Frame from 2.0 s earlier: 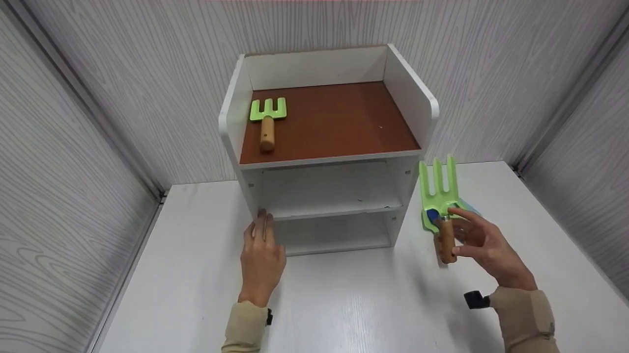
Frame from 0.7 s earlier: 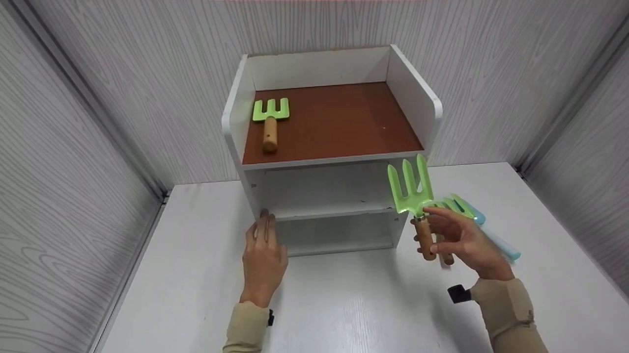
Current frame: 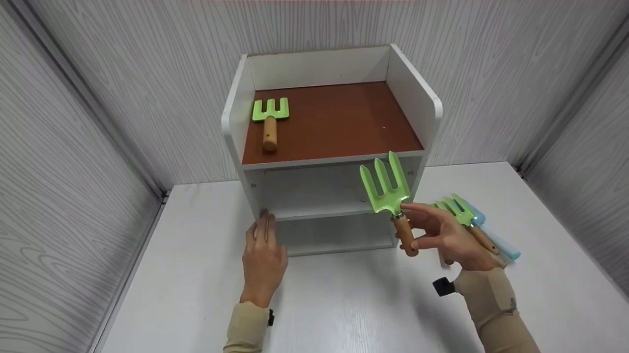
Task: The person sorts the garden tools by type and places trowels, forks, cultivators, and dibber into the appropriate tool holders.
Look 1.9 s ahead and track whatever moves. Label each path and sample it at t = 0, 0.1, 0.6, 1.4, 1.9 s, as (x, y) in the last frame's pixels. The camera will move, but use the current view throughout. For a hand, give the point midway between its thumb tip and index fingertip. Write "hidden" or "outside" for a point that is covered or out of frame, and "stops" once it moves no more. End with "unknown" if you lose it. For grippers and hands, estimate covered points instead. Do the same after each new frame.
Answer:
green garden fork with wooden handle: (394, 210) (391, 209) (376, 198) (363, 190) (357, 183)
right hand: (400, 221) (397, 221) (382, 211) (371, 203) (364, 196)

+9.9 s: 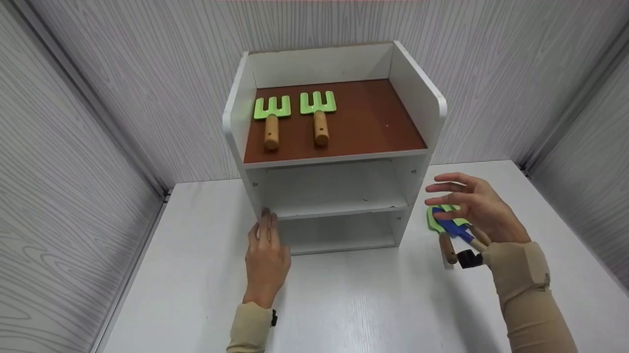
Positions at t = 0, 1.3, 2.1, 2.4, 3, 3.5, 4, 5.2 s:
right hand: (432, 184) (473, 196) (481, 201) (484, 206) (487, 212) (487, 220) (483, 224) (479, 234)

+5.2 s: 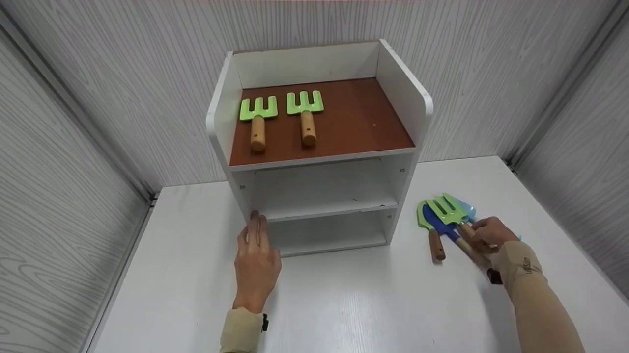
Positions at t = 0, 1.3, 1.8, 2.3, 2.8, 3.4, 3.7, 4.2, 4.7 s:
green garden fork with wooden handle: (462, 224) (462, 225) (460, 221) (457, 218) (454, 214) (452, 211) (450, 209) (451, 203) (447, 200)
right hand: (468, 230) (463, 229) (461, 228) (457, 224) (455, 221) (452, 219) (451, 218) (448, 214) (444, 212)

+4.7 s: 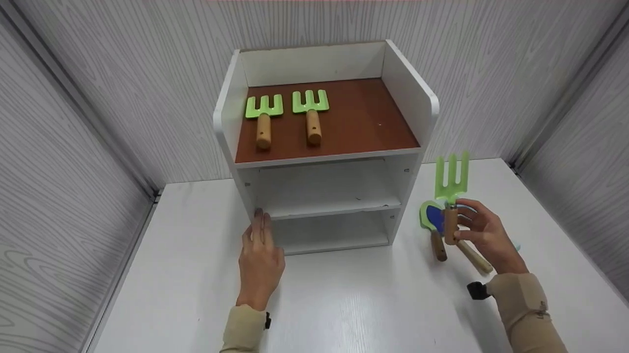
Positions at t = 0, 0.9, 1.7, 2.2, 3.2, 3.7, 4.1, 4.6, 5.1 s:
green garden fork with wooden handle: (451, 201) (437, 198) (427, 201) (419, 200) (398, 196) (393, 190) (393, 179) (391, 164) (389, 149)
right hand: (447, 213) (434, 210) (423, 212) (415, 211) (397, 207) (394, 204) (394, 193) (393, 180) (392, 165)

